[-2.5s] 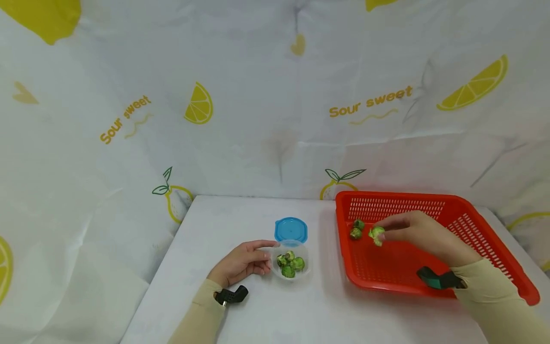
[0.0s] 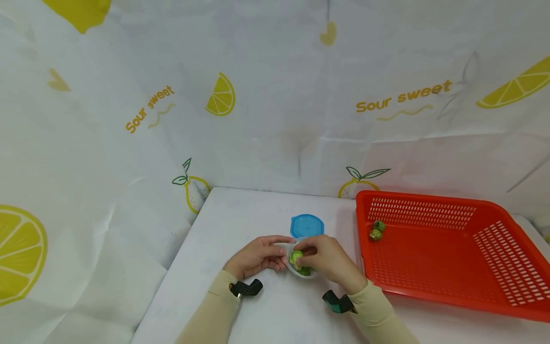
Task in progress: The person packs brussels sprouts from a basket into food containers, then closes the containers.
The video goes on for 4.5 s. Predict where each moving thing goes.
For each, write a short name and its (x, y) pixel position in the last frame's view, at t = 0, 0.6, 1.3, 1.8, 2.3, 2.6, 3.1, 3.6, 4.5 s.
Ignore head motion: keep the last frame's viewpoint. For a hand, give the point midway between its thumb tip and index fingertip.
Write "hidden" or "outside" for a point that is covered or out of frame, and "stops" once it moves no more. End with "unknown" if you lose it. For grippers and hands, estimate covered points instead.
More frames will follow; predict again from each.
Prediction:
dark green brussels sprout: (379, 226) (379, 226) (379, 226) (379, 226) (380, 226) (379, 225) (380, 226) (380, 226) (400, 220)
right hand: (301, 257) (303, 253) (359, 228) (389, 220) (389, 224) (387, 226) (387, 227) (388, 227) (408, 221)

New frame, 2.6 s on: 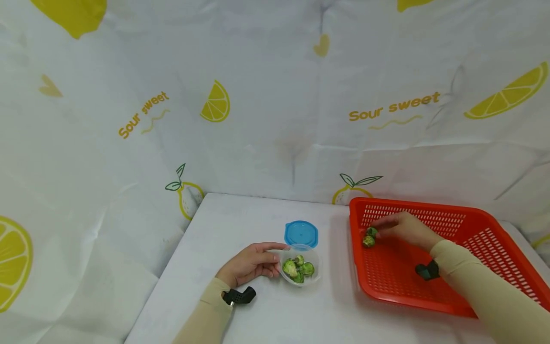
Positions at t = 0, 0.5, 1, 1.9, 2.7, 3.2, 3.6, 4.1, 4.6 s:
dark green brussels sprout: (372, 232) (372, 233) (372, 233) (392, 227) (375, 229) (338, 234) (318, 248) (307, 264) (306, 265)
right hand: (380, 233) (380, 234) (380, 233) (400, 228) (380, 229) (346, 234) (326, 249) (315, 265) (312, 271)

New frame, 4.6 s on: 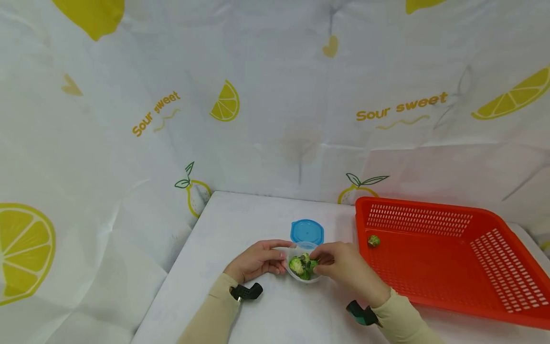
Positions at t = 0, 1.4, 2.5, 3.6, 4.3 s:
small green brussels sprout: (374, 241) (374, 241) (373, 240) (375, 241) (382, 232)
right hand: (318, 268) (378, 231) (383, 240) (383, 241) (390, 235)

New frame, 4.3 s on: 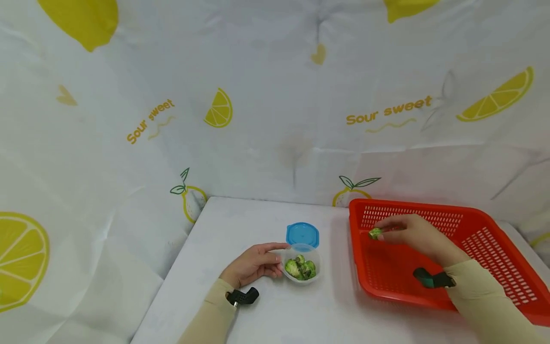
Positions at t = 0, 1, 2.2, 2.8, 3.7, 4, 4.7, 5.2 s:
small green brussels sprout: (376, 233) (314, 239) (303, 258) (302, 259) (302, 259) (302, 259) (302, 259) hidden
blue plastic container lid: (302, 236) (302, 236) (302, 236) (302, 236) (301, 236) (300, 235) (298, 229) (300, 252)
left hand: (291, 254) (290, 255) (290, 254) (285, 242) (292, 231) (294, 232) (287, 224) (289, 248)
right hand: (383, 235) (322, 240) (310, 258) (331, 228) (331, 232) (329, 234) (326, 231) (326, 253)

